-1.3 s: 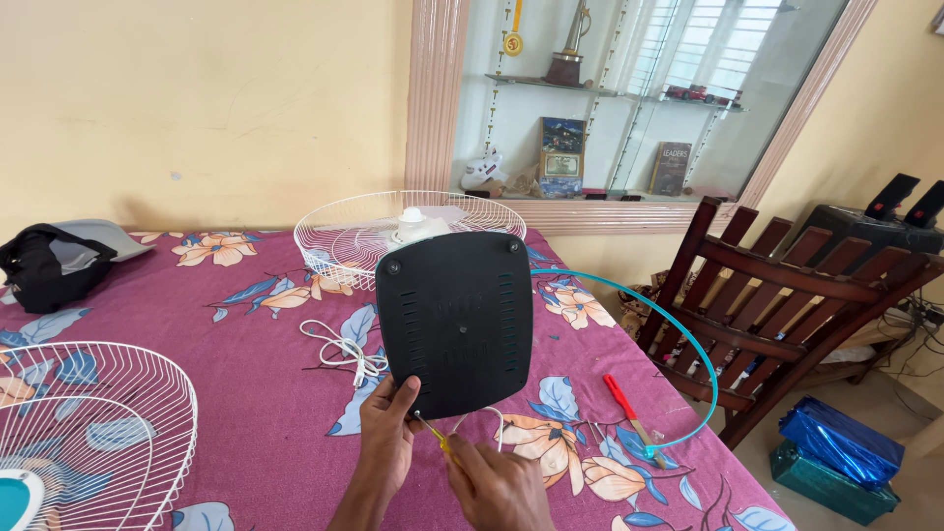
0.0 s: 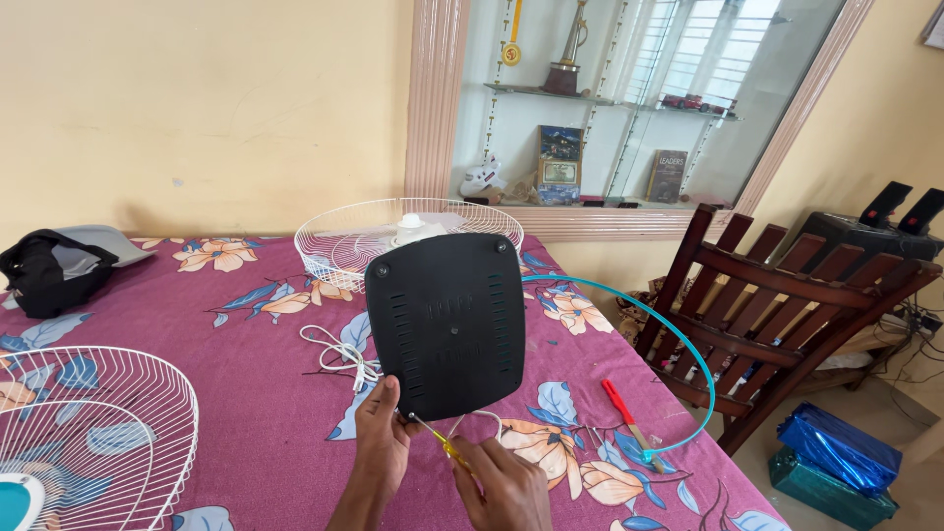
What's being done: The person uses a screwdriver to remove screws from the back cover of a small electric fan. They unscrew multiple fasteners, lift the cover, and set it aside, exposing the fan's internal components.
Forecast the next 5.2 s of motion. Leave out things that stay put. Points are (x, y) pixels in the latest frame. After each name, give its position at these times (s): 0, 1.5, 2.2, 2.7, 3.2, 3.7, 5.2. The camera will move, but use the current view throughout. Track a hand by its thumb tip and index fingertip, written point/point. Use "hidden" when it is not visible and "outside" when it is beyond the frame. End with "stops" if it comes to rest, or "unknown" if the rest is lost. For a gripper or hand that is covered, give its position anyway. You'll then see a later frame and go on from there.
yellow-handled screwdriver: (445, 444) (471, 432) (447, 436) (447, 436) (444, 438) (450, 440) (455, 437)
left hand: (390, 377)/(412, 377) (401, 381)/(418, 388) (397, 380)/(415, 386) (397, 380)/(416, 383) (404, 383)/(417, 380) stops
right hand: (458, 463)/(458, 445) (475, 443)/(476, 429) (470, 458)/(460, 439) (462, 459)/(460, 441) (452, 459)/(456, 438) (454, 446)/(463, 443) (460, 457)/(471, 438)

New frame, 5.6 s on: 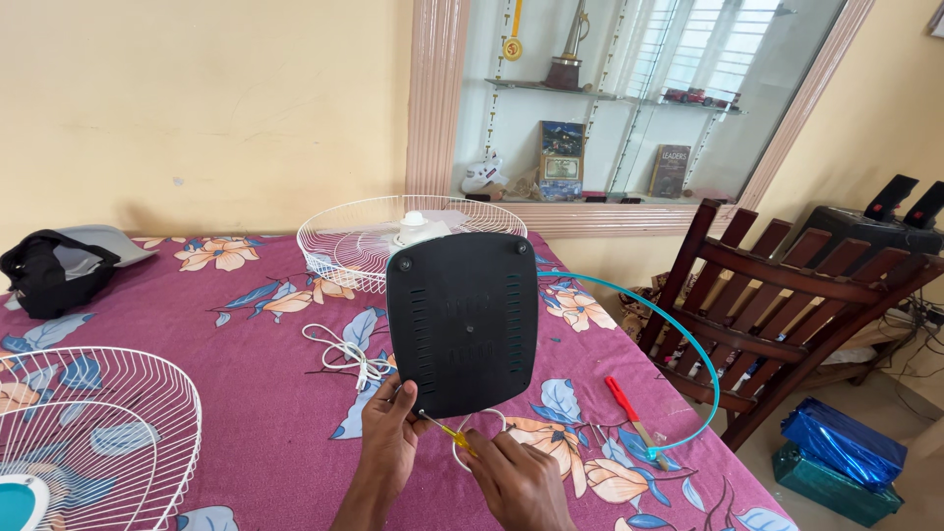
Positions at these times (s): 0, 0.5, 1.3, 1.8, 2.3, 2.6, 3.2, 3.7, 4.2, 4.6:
yellow-handled screwdriver: (457, 437) (458, 437) (444, 431) (440, 433) (434, 441) (432, 441) (472, 431) (451, 432) stops
right hand: (464, 457)/(472, 440) (466, 452)/(473, 433) (472, 453)/(457, 427) (462, 466)/(451, 431) (441, 455)/(441, 434) (442, 453)/(442, 448) (469, 438)/(472, 430) (460, 452)/(462, 439) (467, 452)/(455, 435) (468, 451)/(452, 434)

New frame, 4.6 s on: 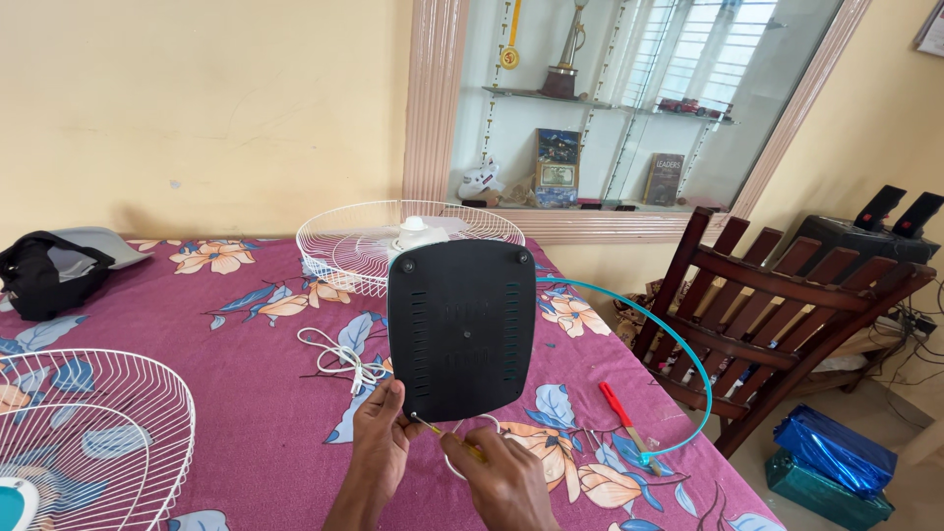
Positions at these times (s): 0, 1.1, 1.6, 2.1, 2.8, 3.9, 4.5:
yellow-handled screwdriver: (447, 438) (430, 434) (445, 442) (451, 426) (437, 432) (427, 430) (424, 433)
right hand: (464, 455)/(449, 438) (438, 457)/(436, 435) (442, 449)/(446, 433) (466, 449)/(461, 433) (462, 456)/(446, 436) (454, 463)/(438, 433) (432, 461)/(433, 431)

